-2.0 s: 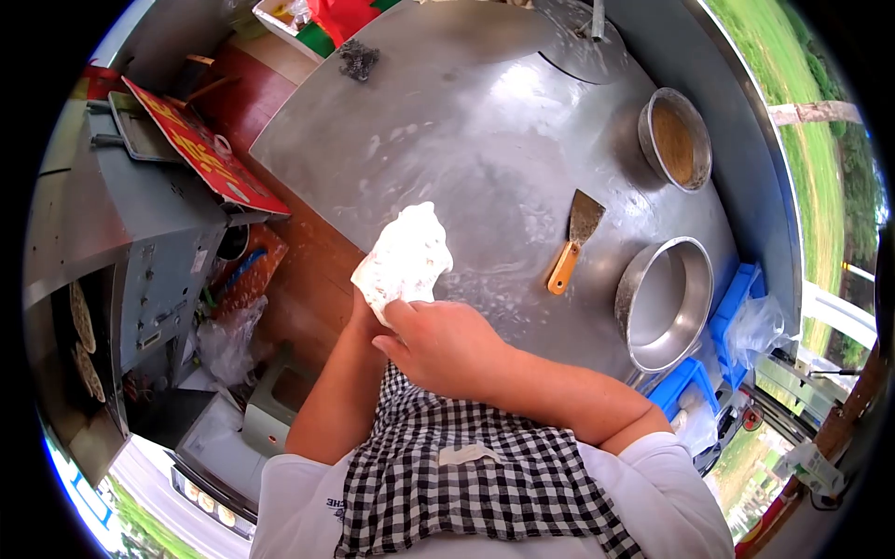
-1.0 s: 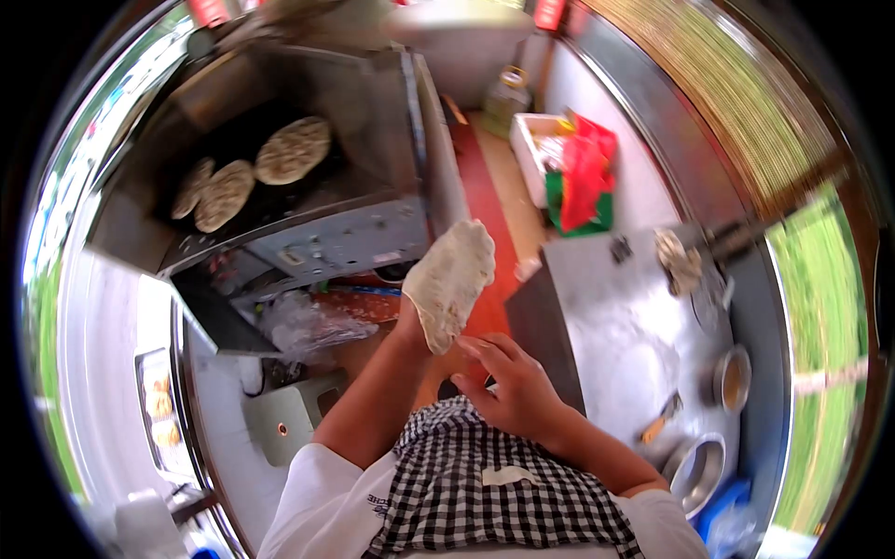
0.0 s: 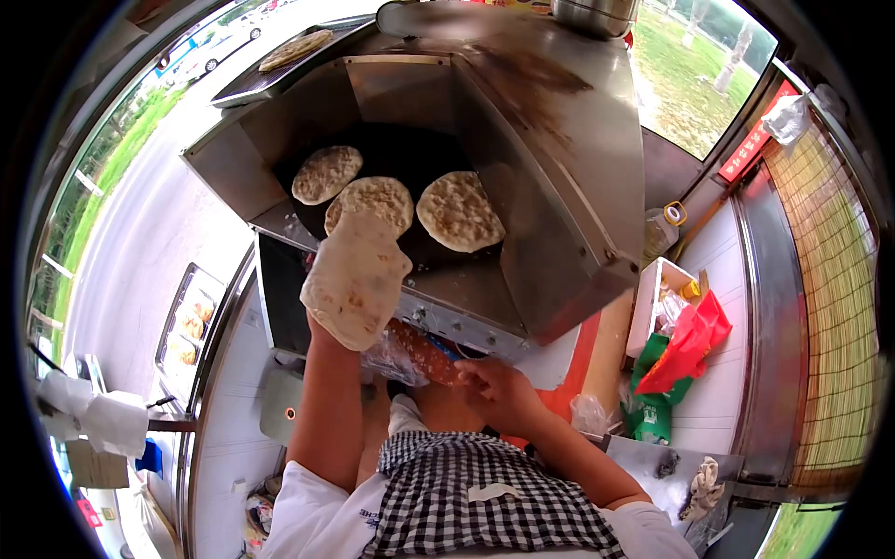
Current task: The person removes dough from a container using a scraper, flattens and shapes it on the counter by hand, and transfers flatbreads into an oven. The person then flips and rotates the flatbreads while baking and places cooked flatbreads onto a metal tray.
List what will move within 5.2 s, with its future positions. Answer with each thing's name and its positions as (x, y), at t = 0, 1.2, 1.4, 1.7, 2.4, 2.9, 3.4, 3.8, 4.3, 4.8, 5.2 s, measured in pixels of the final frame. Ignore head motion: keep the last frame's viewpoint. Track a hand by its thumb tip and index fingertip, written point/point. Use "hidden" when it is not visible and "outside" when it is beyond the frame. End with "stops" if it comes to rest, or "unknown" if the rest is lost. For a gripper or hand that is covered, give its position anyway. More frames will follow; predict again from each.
pale round flatbread dough: (355, 279) (287, 187) (288, 192) (281, 181) (271, 179) (268, 178) (271, 180) (266, 171) (273, 184) stops
left hand: (332, 261)/(349, 234) (305, 184)/(306, 164) (294, 183)/(303, 169) (282, 167)/(297, 155) (268, 169)/(284, 157) (265, 163)/(280, 152) (268, 165)/(283, 153) (276, 162)/(286, 152) (268, 171)/(283, 160) stops
right hand: (461, 392)/(460, 364) (353, 223)/(362, 203) (355, 218)/(364, 198) (359, 211)/(370, 192) (335, 202)/(347, 187) (333, 199)/(346, 184) (345, 200)/(355, 185) (356, 205)/(364, 189) (356, 205)/(365, 190) (357, 207)/(370, 194) (359, 211)/(370, 197)

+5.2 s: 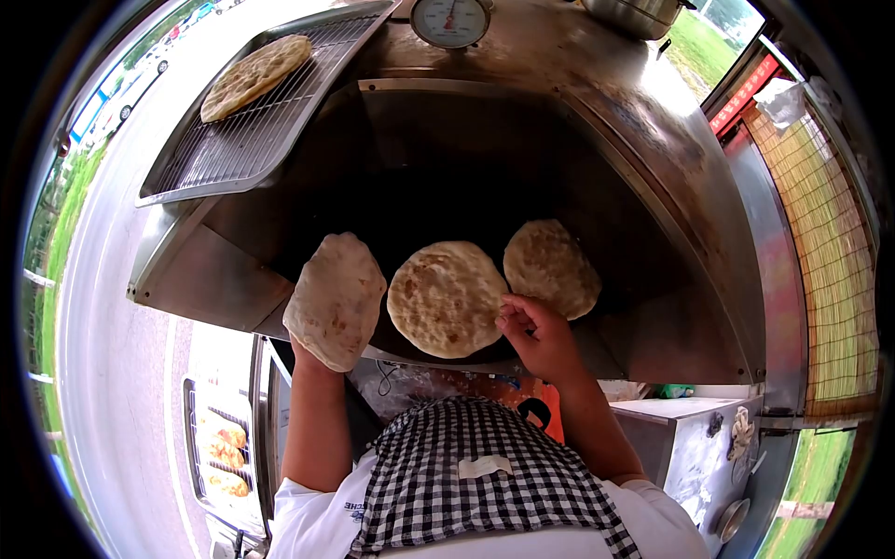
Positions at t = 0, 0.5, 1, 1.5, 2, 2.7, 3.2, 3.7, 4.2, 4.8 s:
pale round flatbread dough: (336, 300) (339, 299) (354, 286) (383, 265) (366, 239) (401, 265) (404, 269) (415, 276) (417, 289) (417, 289)
left hand: (305, 282)/(328, 253) (326, 281)/(345, 258) (354, 273)/(364, 252) (363, 254)/(380, 234) (360, 259)/(361, 237) (413, 268)/(406, 234) (428, 265)/(411, 224) (412, 269)/(390, 234) (438, 360)/(432, 308) (415, 356)/(399, 306)
right hand: (499, 324)/(502, 297) (500, 325)/(503, 299) (503, 328)/(507, 302) (512, 326)/(516, 303) (529, 328)/(536, 306) (532, 327)/(538, 305) (524, 329)/(529, 309) (513, 337)/(519, 315) (489, 340)/(494, 315) (454, 344)/(459, 312)

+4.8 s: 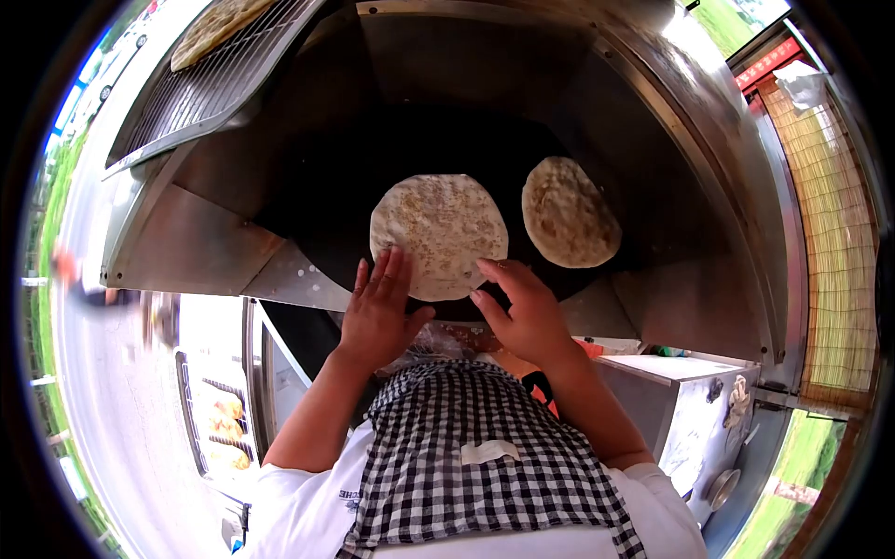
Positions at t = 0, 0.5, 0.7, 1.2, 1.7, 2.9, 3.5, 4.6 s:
round browned flatbread: hidden hidden hidden hidden (331, 160) (331, 160) (331, 160) (320, 203)
left hand: (428, 311)/(410, 255) (455, 327)/(448, 270) (471, 324)/(473, 269) (488, 323)/(496, 265) (505, 314)/(515, 254) (495, 235)/(488, 187) (472, 268)/(473, 218) (373, 243)/(361, 224)
right hand: (477, 298)/(483, 261) (476, 318)/(484, 274) (488, 306)/(497, 270) (509, 298)/(517, 269) (521, 291)/(531, 263) (525, 280)/(536, 255) (521, 295)/(536, 259) (523, 302)/(533, 274)

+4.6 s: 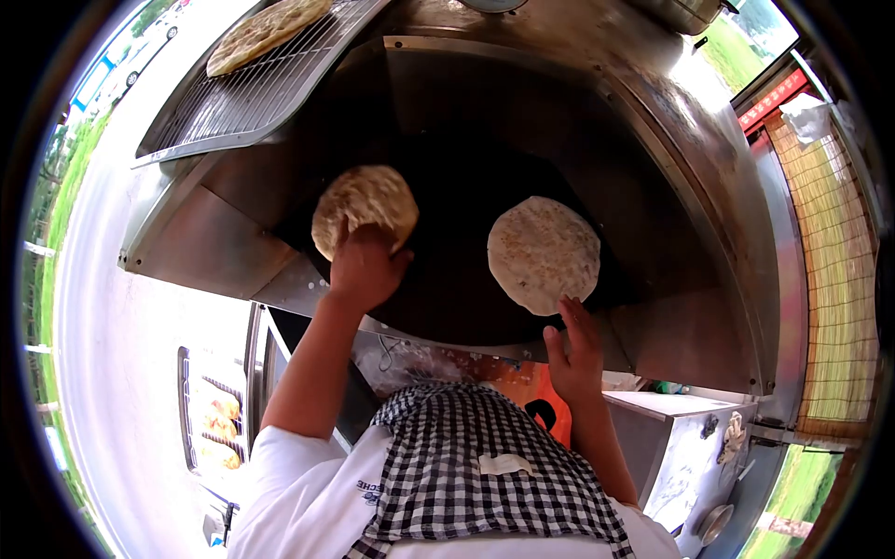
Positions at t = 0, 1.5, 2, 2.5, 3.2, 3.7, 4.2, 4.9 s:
round browned flatbread: (364, 214) (220, 246) (117, 121) (97, 257) (153, 423) (139, 414) (110, 357) hidden
stacked pair of baked flatbreads: (268, 34) (268, 34) (268, 34) (268, 34) (265, 38) (258, 29) (187, 64) (232, 61)
left hand: (405, 260)/(394, 240) (148, 291)/(122, 274) unknown
right hand: (549, 330)/(560, 304) (538, 325)/(546, 301) (517, 301)/(524, 274) (452, 127)/(462, 82) (286, 7)/outside outside (181, 90)/(201, 58) outside

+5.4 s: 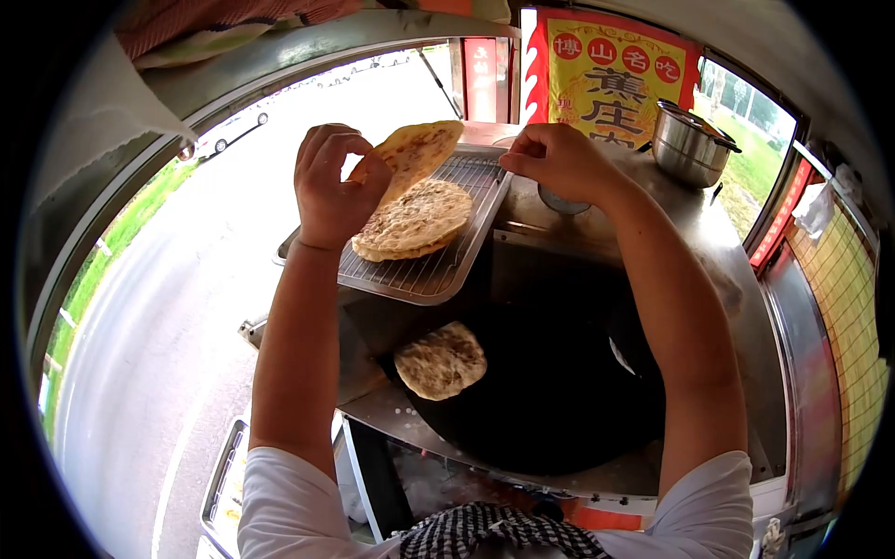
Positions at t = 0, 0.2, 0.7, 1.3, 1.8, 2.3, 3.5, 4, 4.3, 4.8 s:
round browned flatbread: (406, 158) (391, 147) (363, 154) (407, 205) (405, 203) (399, 168) (392, 214) stops
left hand: (364, 154)/(363, 150) (335, 133)/(332, 132) (326, 134)/(322, 134) (258, 228)/(264, 226) (254, 406)/(250, 404) (245, 438)/(240, 436) (423, 420)/(423, 403) (559, 506)/(596, 449) (572, 512)/(611, 457) (513, 459)/(511, 433)
right hand: (501, 163)/(521, 162) (499, 162)/(518, 161) (503, 161)/(518, 159) (503, 163)/(520, 161) (450, 183)/(477, 180) (425, 121)/(432, 127) (811, 173)/(797, 165) (777, 260)/(760, 259) (746, 272)/(727, 275) (640, 341)/(617, 363)

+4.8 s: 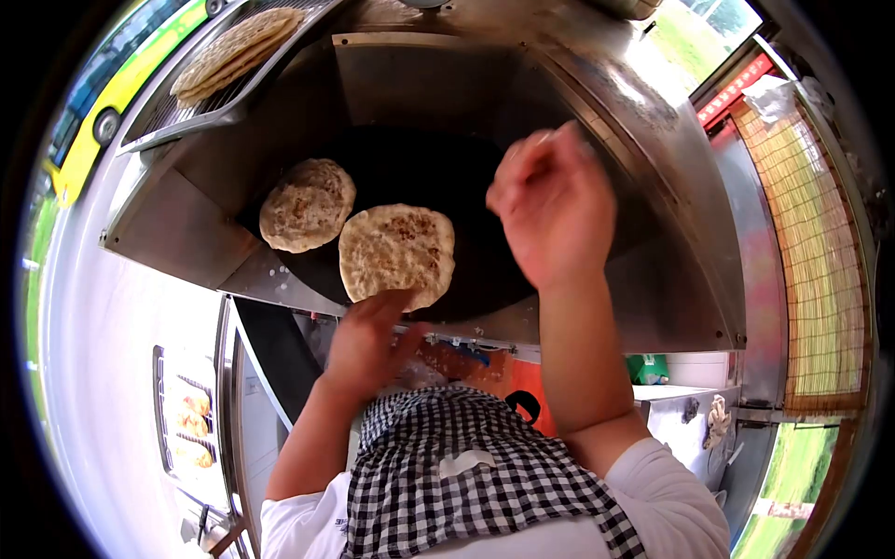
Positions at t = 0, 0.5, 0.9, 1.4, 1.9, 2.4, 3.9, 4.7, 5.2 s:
squarish browned flatbread: (397, 256) (385, 246) (404, 236) (406, 225) stops
round golden flatbread: (306, 205) (306, 205) (306, 205) (306, 205) (313, 222) (319, 235) (234, 78) (219, 50) (230, 32)
left hand: (418, 327)/(409, 292) (381, 267)/(365, 242) (400, 249)/(418, 231) (381, 231)/(378, 209) (329, 265)/(334, 249) (344, 288)/(343, 274) (130, 109)/(139, 98) (191, 84)/(161, 60) (168, 116)/(150, 113)
right hand: (571, 138)/(537, 169) (457, 276)/(461, 267) (470, 286)/(475, 280) (471, 292)/(473, 284) (479, 302)/(481, 295) (471, 304)/(476, 297) (472, 316)/(477, 310) (464, 308)/(469, 302) (460, 311)/(467, 301)

